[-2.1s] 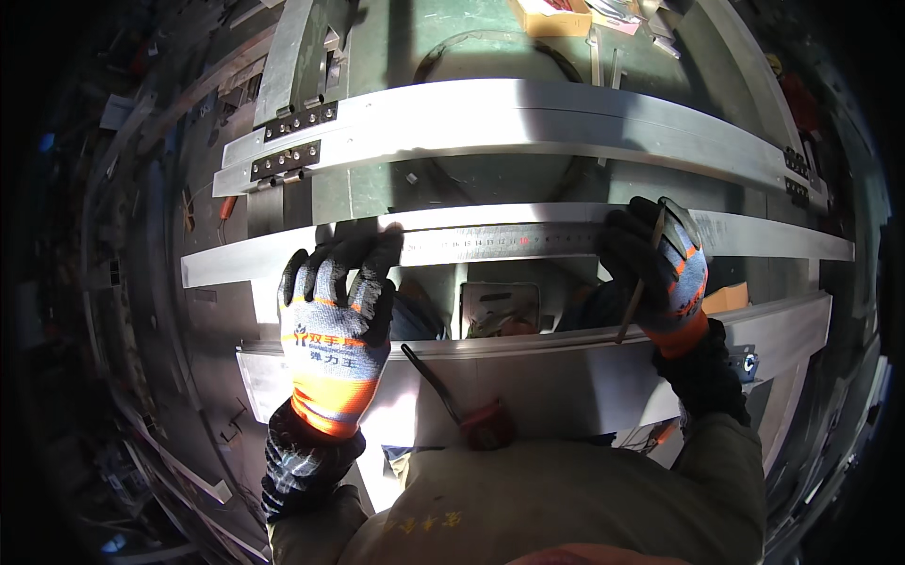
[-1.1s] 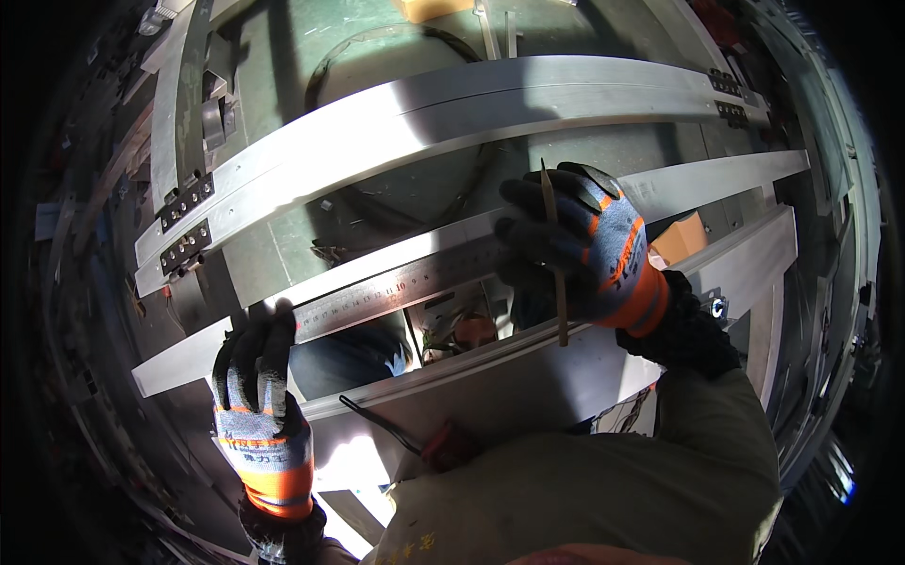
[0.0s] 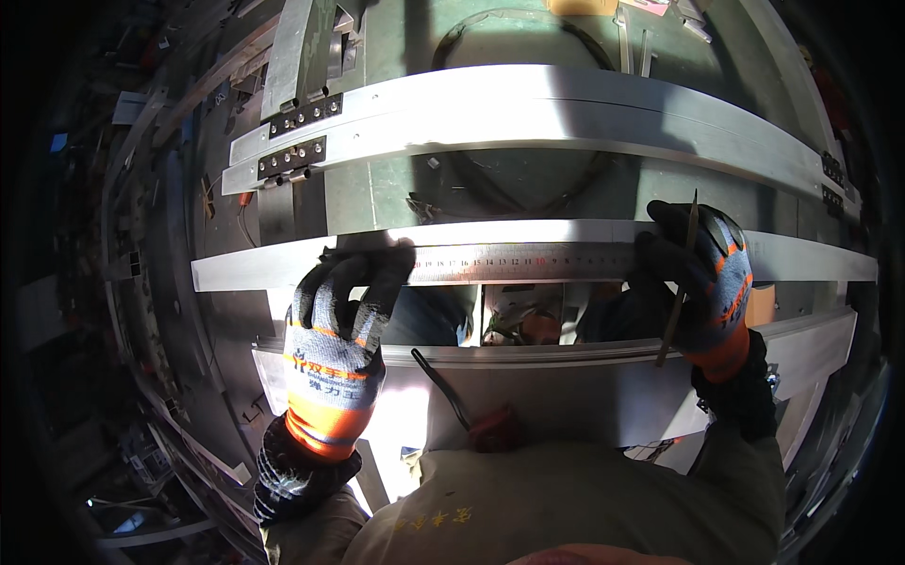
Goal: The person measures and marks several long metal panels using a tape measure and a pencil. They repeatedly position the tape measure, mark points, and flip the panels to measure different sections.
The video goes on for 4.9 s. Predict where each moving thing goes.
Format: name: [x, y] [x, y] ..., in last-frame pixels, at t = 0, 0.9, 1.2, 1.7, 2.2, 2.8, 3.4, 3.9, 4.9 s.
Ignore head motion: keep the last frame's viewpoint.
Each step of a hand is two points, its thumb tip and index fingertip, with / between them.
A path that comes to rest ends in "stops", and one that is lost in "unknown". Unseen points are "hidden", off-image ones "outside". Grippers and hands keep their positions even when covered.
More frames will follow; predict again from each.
wooden pencil: [683, 280] [677, 279] [676, 275] [708, 278] [466, 161] [440, 168] [687, 196] [669, 252] [665, 272]
left hand: [352, 312]/[406, 255] [361, 299]/[405, 254] [360, 295]/[406, 253] [350, 308]/[406, 247] [350, 303]/[403, 247] [359, 295]/[401, 249] [336, 307]/[401, 244] [340, 307]/[403, 245] [360, 312]/[403, 273]
right hand: [646, 272]/[650, 244] [641, 280]/[650, 247] [632, 285]/[643, 239] [632, 310]/[651, 195] [417, 236]/[421, 200] [415, 229]/[431, 206] [644, 241]/[625, 214] [661, 266]/[640, 209] [633, 291]/[631, 260]

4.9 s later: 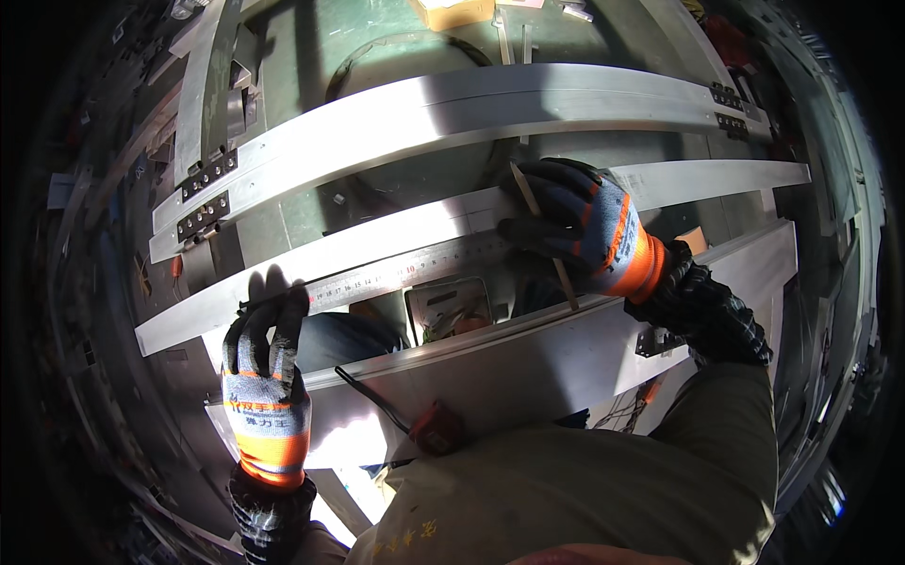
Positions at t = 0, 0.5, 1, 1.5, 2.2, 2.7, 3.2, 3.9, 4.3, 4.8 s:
wooden pencil: [544, 233] [547, 234] [557, 230] [558, 231] [559, 230] [558, 232] [553, 232] [544, 237] [544, 237] [570, 220]
left hand: [274, 340]/[301, 295] [274, 346]/[303, 295] [272, 366]/[302, 306] [282, 345]/[305, 297] [281, 351]/[305, 290] [277, 354]/[304, 299] [274, 340]/[305, 293] [279, 339]/[298, 300] [276, 336]/[301, 295] [283, 329]/[302, 289]
right hand: [519, 260]/[505, 231] [536, 255]/[504, 231] [536, 257]/[514, 224] [532, 256]/[513, 225] [537, 256]/[519, 222] [532, 256]/[512, 225] [529, 256]/[505, 231] [523, 255]/[498, 229] [531, 253]/[498, 237] [535, 265]/[523, 200]

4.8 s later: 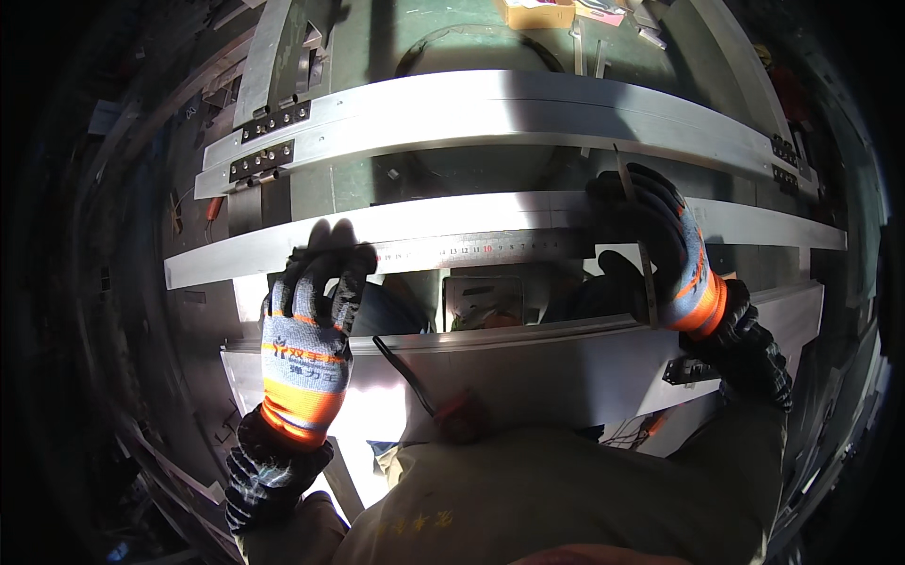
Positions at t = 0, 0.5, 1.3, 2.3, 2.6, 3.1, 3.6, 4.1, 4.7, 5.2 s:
steel try square ruler: [424, 253] [413, 253] [401, 255] [397, 341] [415, 340] [412, 361] stops
wooden pencil: [639, 236] [449, 176] [383, 184] [738, 327] [675, 350] [681, 167] [667, 172] [655, 177] [578, 403] [716, 373]
long aluminium panel: [482, 222] [482, 222] [482, 222] [482, 222] [482, 222] [570, 175] [558, 206] [489, 233] [463, 278] [463, 278]
left hand: [333, 287]/[363, 251] [336, 287]/[360, 245] [332, 291]/[349, 247] [314, 394]/[315, 350] [332, 388]/[330, 355] [294, 255]/[246, 199] [268, 209]/[268, 201] [298, 201]/[283, 195] [341, 389]/[315, 340] [314, 381]/[309, 351]
right hand: [598, 271]/[602, 208] [397, 236]/[400, 212] [346, 240]/[370, 210] [719, 310]/[694, 274] [665, 333]/[664, 305] [635, 206]/[662, 152] [612, 184]/[632, 171] [630, 197]/[636, 170] [547, 412]/[548, 387] [694, 365]/[725, 346]

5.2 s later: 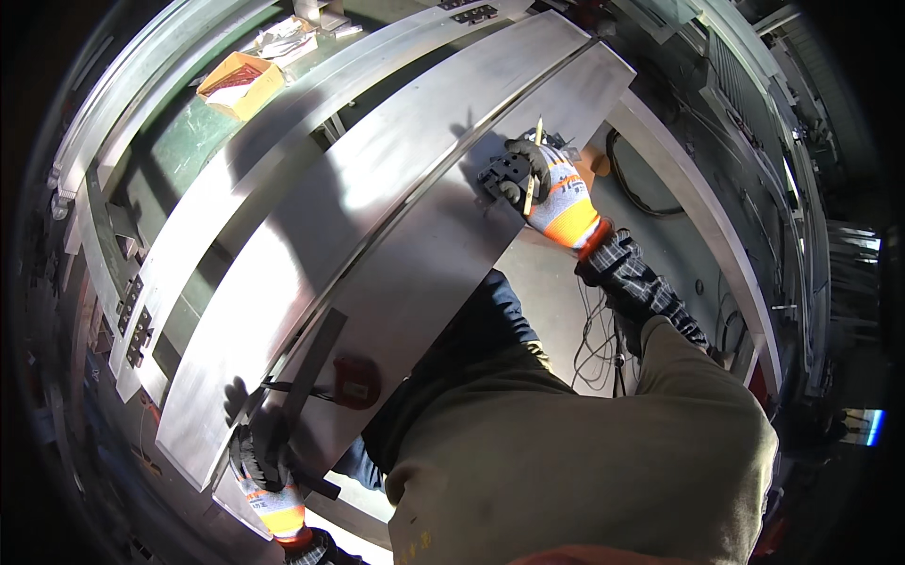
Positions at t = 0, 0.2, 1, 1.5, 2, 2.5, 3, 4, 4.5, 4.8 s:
wooden pencil: [533, 169] [562, 153] [502, 139] [270, 205] [291, 211] [312, 198] [312, 186] [317, 183] [306, 190] [308, 188]
metal mortise lock body: [509, 171] [514, 166] [400, 171] [236, 290] [245, 277] stops
left hand: [270, 458]/[246, 435] [274, 435]/[257, 400] [336, 349]/[270, 296] [200, 327]/[198, 311] [226, 302]/[220, 287] [215, 334]/[210, 320] [209, 343]/[212, 318] [208, 338]/[212, 311] [216, 333]/[214, 317] [216, 332]/[214, 314]
right hand: [509, 185]/[512, 145] [559, 177]/[547, 136] [477, 167]/[457, 145] [262, 245]/[256, 238] [272, 227]/[262, 222] [299, 209]/[282, 203] [320, 202]/[291, 202] [323, 200]/[296, 201] [304, 209]/[286, 205] [308, 207]/[288, 205]

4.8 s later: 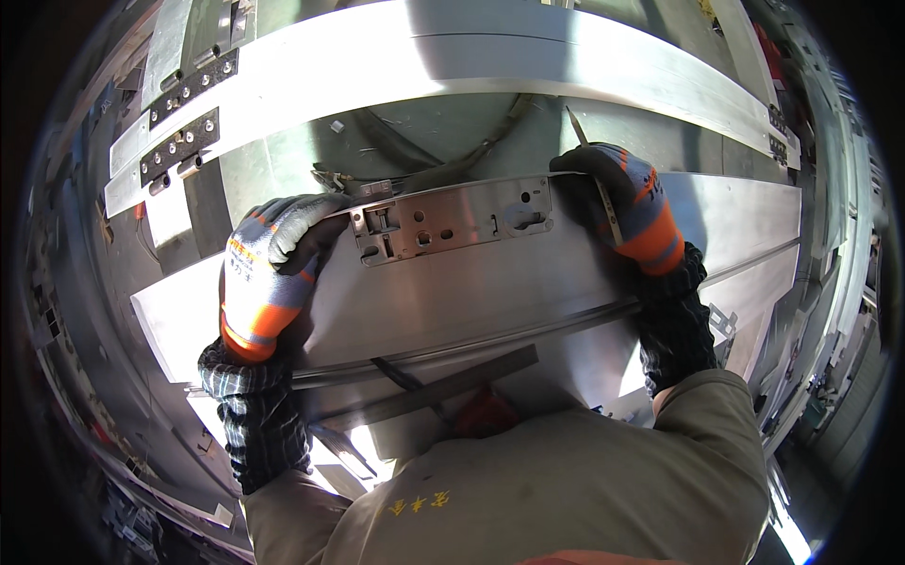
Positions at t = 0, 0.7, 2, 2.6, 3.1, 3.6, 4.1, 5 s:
wooden pencil: [598, 178] [600, 177] [585, 185] [591, 186] [654, 204] [599, 238] [607, 224] [362, 302]
metal mortise lock body: [451, 219] [453, 221] [455, 220] [455, 220] [456, 209] [451, 205] [464, 204] [474, 202]
left hand: [323, 230]/[337, 203] [326, 227]/[335, 195] [392, 271]/[380, 187] [398, 271]/[386, 183] [408, 251]/[391, 190] [400, 246]/[403, 177] [407, 217]/[414, 185] [421, 191]/[429, 161]
right hand: [573, 189]/[559, 166] [572, 192]/[562, 161] [569, 187]/[553, 168] [577, 189]/[557, 168] [593, 189]/[589, 147] [560, 225]/[560, 198] [573, 222]/[556, 185] [383, 287]/[354, 253]

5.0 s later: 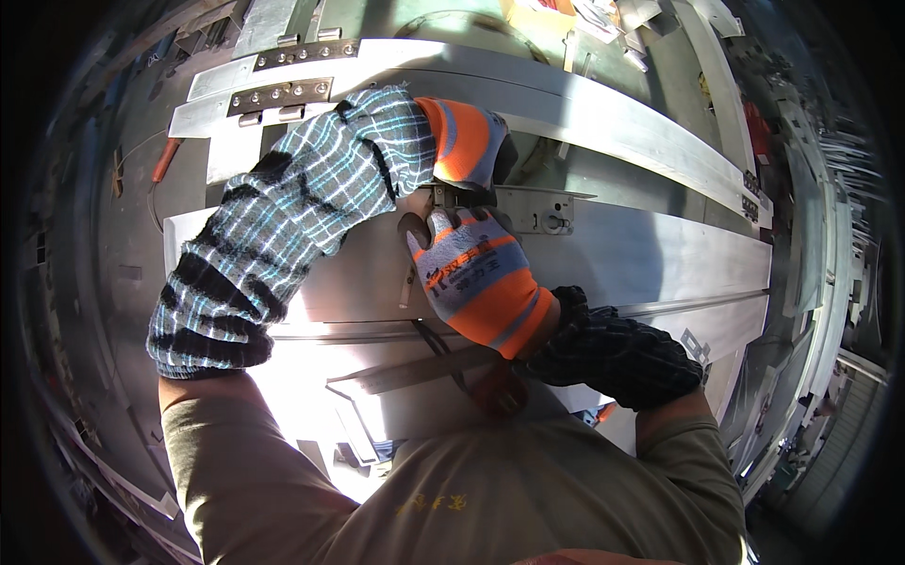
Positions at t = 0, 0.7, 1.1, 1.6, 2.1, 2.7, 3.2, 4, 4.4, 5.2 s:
wooden pencil: [412, 271] [448, 337] [564, 236] [518, 239] [480, 247] [514, 201] [601, 237] [589, 243] [584, 196] [596, 244]
metal mortise lock body: [512, 210] [507, 213] [496, 209] [503, 205] [491, 194] [474, 202] [503, 212] [499, 212] [497, 211] [505, 214]
left hand: [475, 193]/[482, 175] [486, 207]/[483, 180] [471, 196]/[469, 166] [448, 232]/[482, 186] stops
right hand: [433, 261]/[415, 228] [448, 335]/[428, 291] [535, 242]/[518, 222] [491, 257]/[489, 222] [476, 238]/[474, 215] [496, 230]/[494, 211] [570, 251]/[562, 227] [557, 245]/[555, 226] [563, 224]/[555, 213] [568, 242]/[564, 226]

